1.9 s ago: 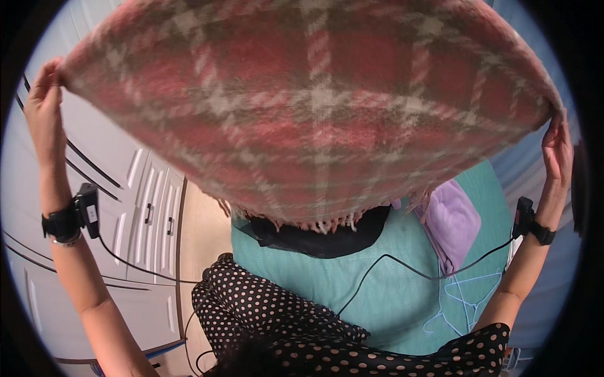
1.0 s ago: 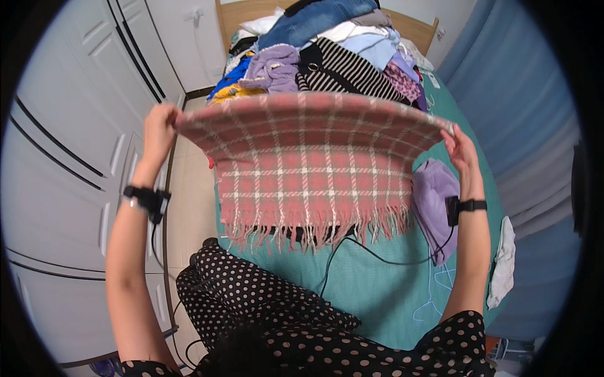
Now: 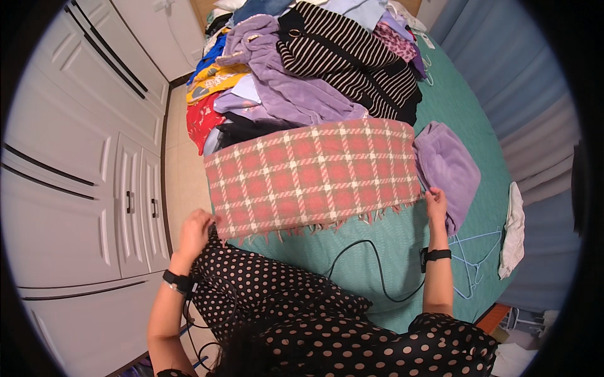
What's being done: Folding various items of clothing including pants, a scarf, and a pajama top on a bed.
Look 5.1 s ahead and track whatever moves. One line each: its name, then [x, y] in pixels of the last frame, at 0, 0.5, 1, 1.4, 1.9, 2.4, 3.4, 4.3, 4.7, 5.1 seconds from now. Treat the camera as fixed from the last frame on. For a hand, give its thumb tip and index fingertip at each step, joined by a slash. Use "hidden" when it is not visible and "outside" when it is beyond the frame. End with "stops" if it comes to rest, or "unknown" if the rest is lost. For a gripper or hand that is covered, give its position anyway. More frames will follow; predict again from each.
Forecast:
pink plaid scarf: [311, 176] [311, 180] [303, 173] [272, 92] [315, 182] [291, 191] [268, 195] [572, 243] [479, 180] [499, 179]
left hand: [209, 223]/[213, 221] [234, 154]/[231, 142] [211, 178]/[205, 167] [118, 180]/[111, 167] [228, 247]/[233, 235] [236, 218]/[238, 217] [239, 222]/[235, 212] [380, 145]/[376, 116] [317, 169]/[311, 141] [269, 212]/[269, 186]
right hand: [429, 190]/[431, 187] [385, 131]/[382, 119] [409, 138]/[413, 129] [486, 115]/[489, 107] [427, 184]/[415, 183] [394, 139]/[394, 129] [324, 182]/[332, 163] [463, 197]/[466, 181] [468, 197]/[484, 193] [431, 165]/[442, 153]

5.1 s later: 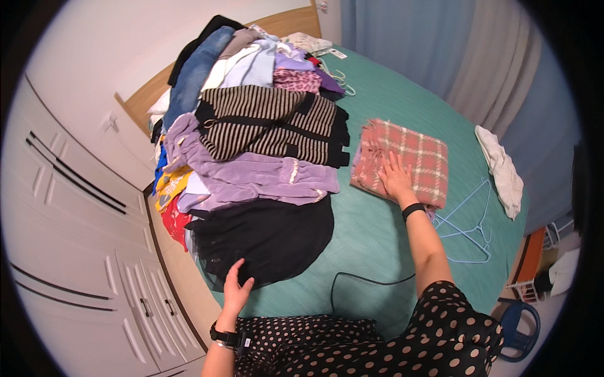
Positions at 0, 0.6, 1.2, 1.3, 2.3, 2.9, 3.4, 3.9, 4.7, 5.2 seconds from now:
pink plaid scarf: [402, 163] [367, 196] stops
purple fleece pajama top: [243, 175] [226, 172] [164, 251] [177, 292] [202, 256] [256, 291] [251, 295] [264, 303] [236, 313] [249, 314]
left hand: [252, 279]/[243, 259] [235, 311]/[228, 296] [200, 273]/[219, 264] [193, 281]/[216, 268] [226, 280]/[188, 261] [215, 288]/[220, 278] [200, 316]/[194, 290] [228, 325]/[237, 314] [168, 355]/[164, 359] [195, 376]/[190, 376]
right hand: [379, 168]/[384, 151] [290, 184]/[286, 169] [271, 228]/[238, 176] [297, 287]/[254, 265] [238, 134]/[214, 128] [279, 256]/[270, 249] [308, 223]/[283, 231] [321, 269]/[306, 269] [286, 294]/[263, 288] [237, 278]/[219, 274]

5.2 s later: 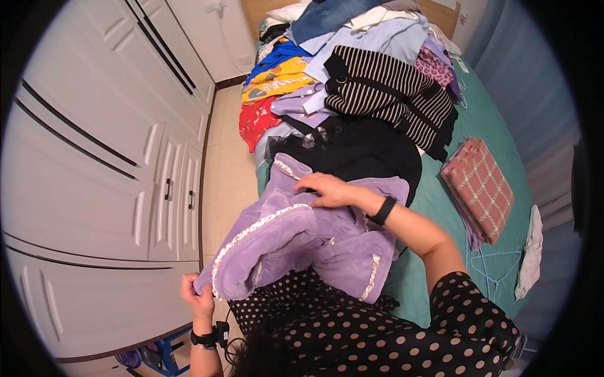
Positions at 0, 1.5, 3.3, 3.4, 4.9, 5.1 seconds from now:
purple fleece pajama top: [307, 240] [320, 227] [328, 134] [327, 136] [331, 176] [333, 175]
left hand: [206, 281]/[199, 279] [216, 256]/[216, 253] [201, 18]/[189, 10] [212, 25]/[200, 15] [231, 254]/[230, 240] [210, 264]/[213, 244]
right hand: [314, 199]/[299, 186] [345, 160]/[342, 159] [438, 13]/[437, 7] [434, 20]/[432, 12] [435, 223]/[428, 222] [461, 225]/[452, 220]

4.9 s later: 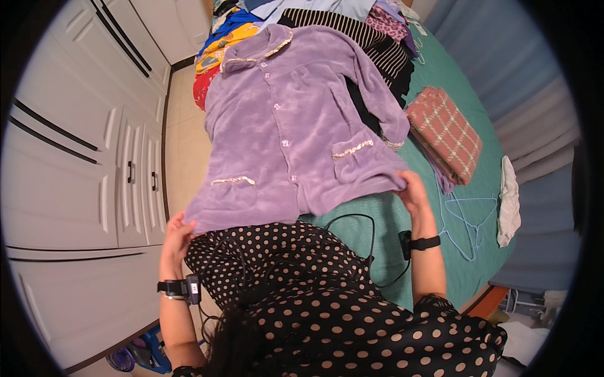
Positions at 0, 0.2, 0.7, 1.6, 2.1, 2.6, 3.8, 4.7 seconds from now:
purple fleece pajama top: [288, 132] [289, 128] [290, 155] [292, 157] [293, 156] [296, 155] [293, 134] [298, 103]
left hand: [194, 221]/[193, 207] [172, 229]/[174, 208] [214, 256]/[206, 235] [293, 259]/[301, 250] [310, 246]/[314, 234] [316, 242]/[317, 234] [287, 45]/[289, 39] [145, 17]/[142, 25]
right hand: [400, 169]/[393, 169] [427, 168]/[417, 164] [397, 200]/[401, 194] [321, 251]/[316, 243] [353, 247]/[351, 244] [355, 230]/[353, 231] [337, 243]/[333, 241] [452, 153]/[445, 143]

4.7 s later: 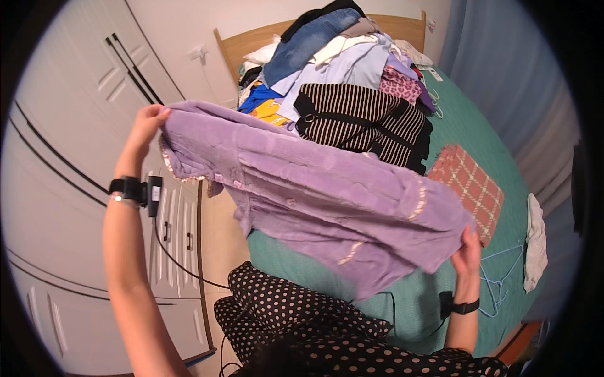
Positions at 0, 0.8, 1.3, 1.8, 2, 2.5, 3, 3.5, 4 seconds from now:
purple fleece pajama top: [316, 193] [278, 78] [290, 62] [335, 214] [334, 216] [338, 215] [333, 218] [338, 221] [336, 212]
left hand: [170, 108]/[168, 115] [82, 62]/[83, 57] [92, 127]/[88, 116] [236, 264]/[231, 256] [247, 261]/[242, 249] [244, 249]/[246, 235] [237, 229]/[236, 222] [257, 192]/[251, 184] [255, 171]/[255, 170]
right hand: [467, 225]/[461, 214] [485, 9]/[470, 4] [522, 84]/[507, 72] [437, 255]/[437, 251] [437, 251]/[438, 248] [424, 350]/[417, 346] outside [419, 323]/[404, 326] [400, 230]/[401, 226]

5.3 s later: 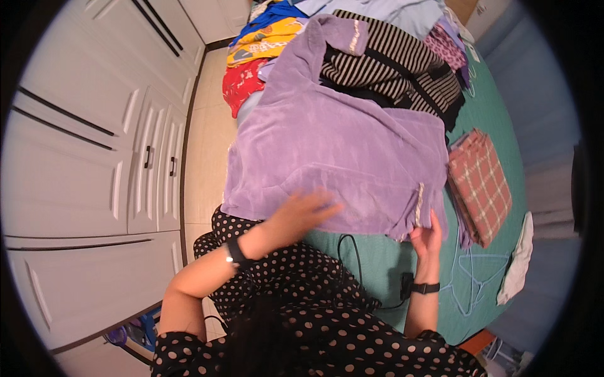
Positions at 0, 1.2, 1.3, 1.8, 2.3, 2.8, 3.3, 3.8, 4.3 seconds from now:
purple fleece pajama top: [330, 160] [339, 165] [343, 162] [343, 162] [343, 162] [336, 160] [335, 158] [329, 156] [332, 154]
left hand: [313, 216]/[340, 205] [244, 202]/[253, 190] [283, 208]/[296, 192] unknown
right hand: [436, 207]/[425, 200] [431, 204]/[440, 188] [400, 205]/[405, 186] [397, 197]/[407, 175] [397, 183]/[400, 172] [429, 124]/[438, 116] [444, 121]/[445, 115] [430, 134]/[434, 130] [431, 135]/[435, 131]

